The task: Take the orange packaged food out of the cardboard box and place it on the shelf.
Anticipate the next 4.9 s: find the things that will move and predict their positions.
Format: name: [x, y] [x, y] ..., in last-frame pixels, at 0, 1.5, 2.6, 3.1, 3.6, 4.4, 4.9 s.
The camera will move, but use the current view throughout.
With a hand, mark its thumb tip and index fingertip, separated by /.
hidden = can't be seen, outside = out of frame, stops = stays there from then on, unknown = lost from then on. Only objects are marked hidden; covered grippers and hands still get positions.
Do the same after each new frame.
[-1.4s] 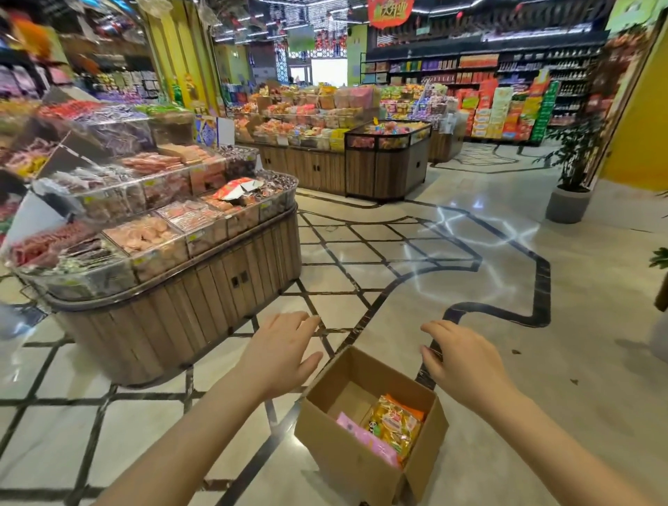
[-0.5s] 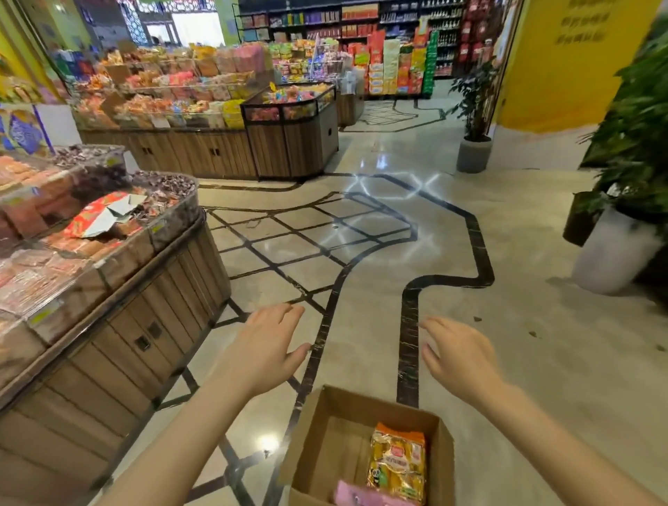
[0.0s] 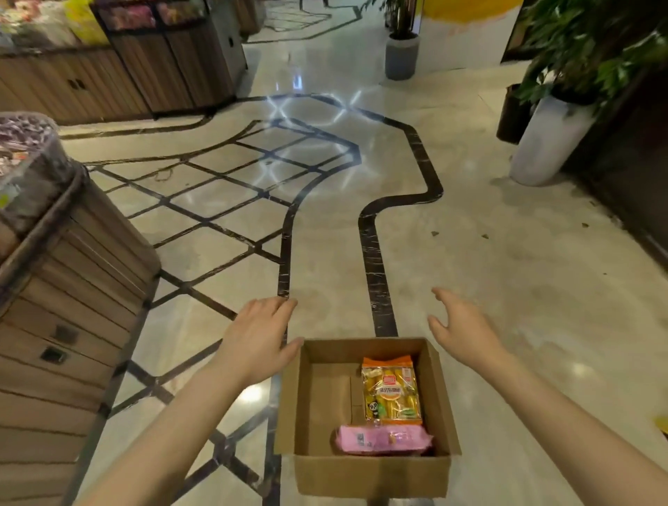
orange soft bread bag: [390, 391] [389, 393] [349, 389] [349, 388] [348, 387] [345, 382] [357, 331]
orange soft bread bag: hidden hidden [392, 396] [394, 392] [389, 392] [396, 382] [437, 348]
left hand: [309, 333]/[299, 294] [347, 392]/[342, 382] [346, 379]/[334, 360] [347, 380]/[336, 359] [347, 380]/[336, 358] [338, 375]/[326, 352] [344, 321]/[330, 291]
right hand: [426, 312]/[433, 283] [396, 392]/[409, 386] [385, 377]/[397, 371] [396, 395]/[418, 380] [388, 402]/[405, 390] [394, 381]/[404, 361] [436, 350]/[454, 322]

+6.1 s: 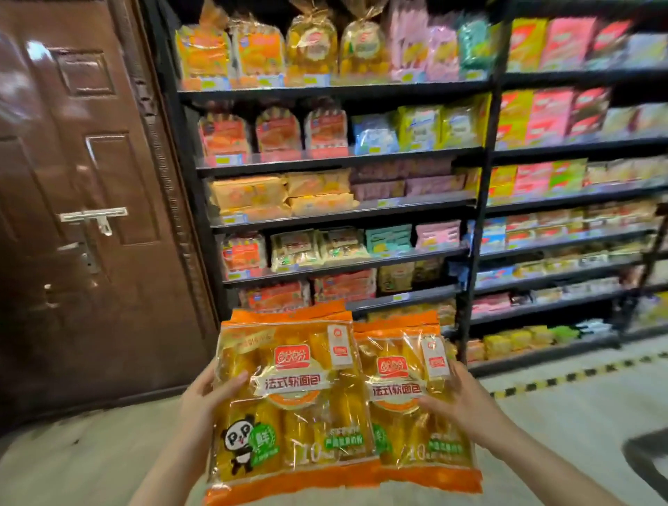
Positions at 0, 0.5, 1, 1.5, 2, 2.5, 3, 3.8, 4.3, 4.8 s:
orange soft bread bag: [292, 402] [448, 310] [459, 266] [430, 232] [425, 224] [420, 259] [416, 279] [412, 286] [414, 294] [411, 295]
orange soft bread bag: [412, 402] [547, 322] [528, 279] [484, 235] [466, 230] [455, 256] [450, 275] [447, 271] [445, 274] [442, 275]
left hand: [251, 377]/[248, 356] [425, 289]/[410, 274] [449, 247]/[428, 241] [420, 222]/[413, 216] [419, 215]/[408, 213] [414, 254]/[405, 250] [410, 277]/[403, 267] [402, 281]/[402, 275] [402, 288]/[405, 281] [400, 289]/[400, 281]
right hand: [408, 398]/[428, 357] [542, 321]/[554, 296] [525, 281]/[535, 266] [484, 239]/[492, 227] [466, 236]/[473, 225] [457, 260]/[461, 249] [453, 274]/[458, 263] [446, 271]/[456, 259] [446, 275]/[456, 264] [443, 277]/[453, 266]

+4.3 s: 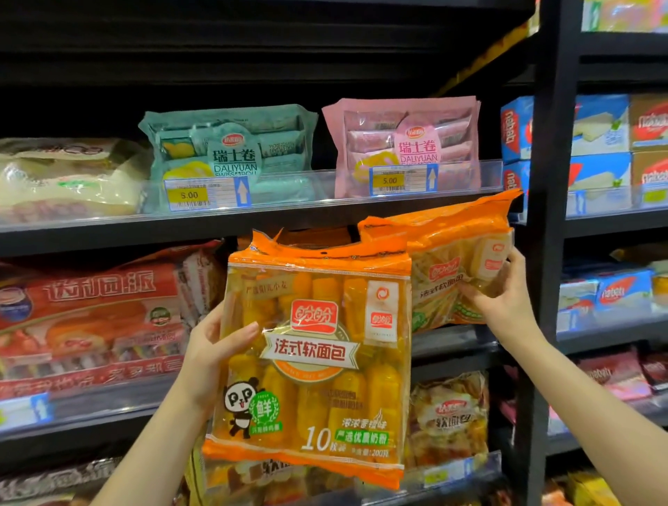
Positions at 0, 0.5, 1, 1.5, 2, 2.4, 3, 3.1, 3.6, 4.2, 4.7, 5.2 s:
orange soft bread bag: [311, 358] [310, 363] [292, 351] [287, 351] [289, 342] [287, 358] [298, 266] [302, 258] [298, 294] [304, 299] [302, 300] [308, 295]
orange soft bread bag: [451, 266] [443, 275] [427, 281] [422, 281] stops
left hand: [257, 329]/[270, 297] [257, 335]/[267, 302] [241, 331]/[249, 302] [236, 332]/[242, 302] [234, 327]/[231, 297] [234, 338]/[232, 301] [250, 385]/[237, 324] [248, 396]/[240, 340] [242, 385]/[238, 362] [242, 384]/[239, 360] [242, 382]/[237, 360] [246, 387]/[243, 344]
right hand: [457, 284]/[492, 240] [449, 293]/[481, 255] [446, 285]/[471, 255] [439, 277]/[475, 236] [357, 272]/[348, 268] [326, 328]/[339, 303] [340, 268]/[357, 219] [341, 263]/[360, 213] [330, 297]/[341, 264] [333, 288]/[354, 279] [335, 299]/[362, 299] [343, 347]/[346, 317]

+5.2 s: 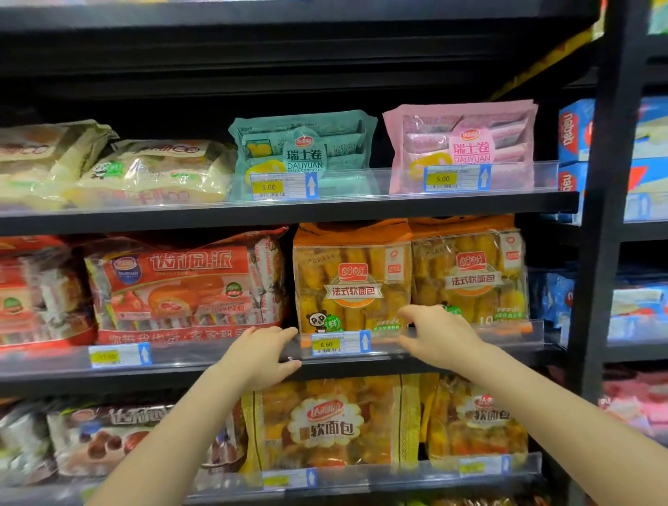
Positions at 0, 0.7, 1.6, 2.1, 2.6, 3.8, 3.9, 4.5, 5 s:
left hand: [303, 356]/[300, 321] [220, 291]/[219, 278] unknown
right hand: [391, 328]/[394, 303] [280, 277]/[281, 271] outside unknown

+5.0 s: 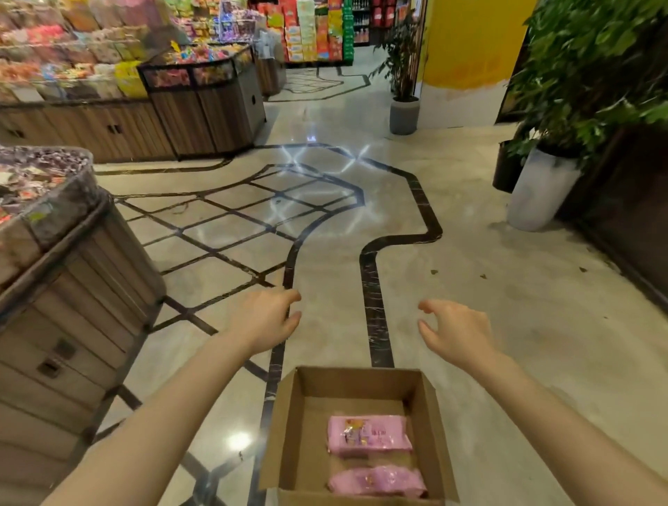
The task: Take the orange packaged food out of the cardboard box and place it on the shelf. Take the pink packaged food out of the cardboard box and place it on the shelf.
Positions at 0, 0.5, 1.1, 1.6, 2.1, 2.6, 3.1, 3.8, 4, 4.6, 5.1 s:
pink Swiss roll pack: [368, 434] [368, 434] [368, 434] [363, 433] [365, 435] [351, 421] [344, 424] [336, 431] [337, 432] [338, 415] [350, 364]
pink Swiss roll pack: [378, 481] [378, 481] [378, 481] [378, 481] [378, 481] [378, 481] [378, 481] [374, 483] [373, 486] [376, 467] [387, 431]
left hand: [304, 305]/[302, 288] [321, 397]/[318, 388] [309, 422]/[309, 421] [309, 420]/[308, 421] [309, 420]/[307, 423] [324, 423]/[310, 396] [334, 425]/[307, 395] [331, 427]/[306, 404] [332, 430]/[308, 405] [331, 413]/[309, 391] [326, 361]/[307, 340]
right hand: [413, 310]/[413, 294] [374, 397]/[374, 384] [362, 434]/[367, 412] [363, 449]/[363, 407] [361, 445]/[361, 416] [353, 430]/[351, 401] [348, 440]/[350, 406] [386, 491]/[378, 445] [389, 497]/[376, 454] [380, 467]/[372, 452] [394, 420]/[387, 410]

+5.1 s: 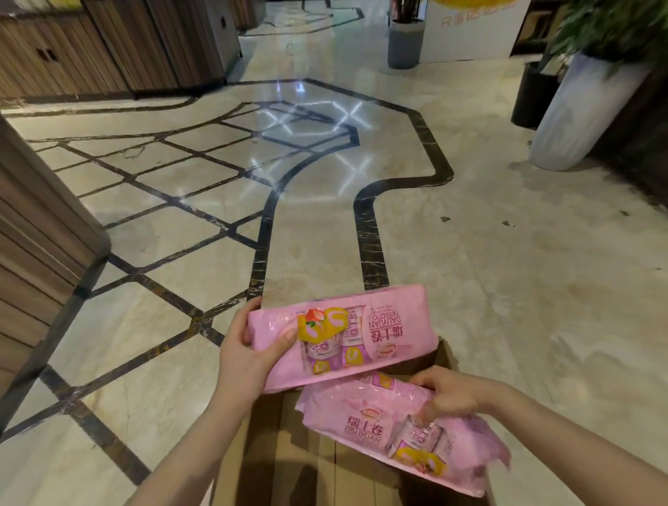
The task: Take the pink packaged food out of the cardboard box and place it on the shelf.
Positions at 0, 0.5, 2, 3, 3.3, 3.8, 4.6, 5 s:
pink Swiss roll pack: [342, 336] outside hidden hidden hidden hidden hidden hidden
pink Swiss roll pack: [401, 432] [545, 365] hidden hidden hidden hidden hidden hidden
left hand: [298, 332]/[266, 297] outside unknown
right hand: [418, 425]/[405, 407] outside/[644, 284] unknown

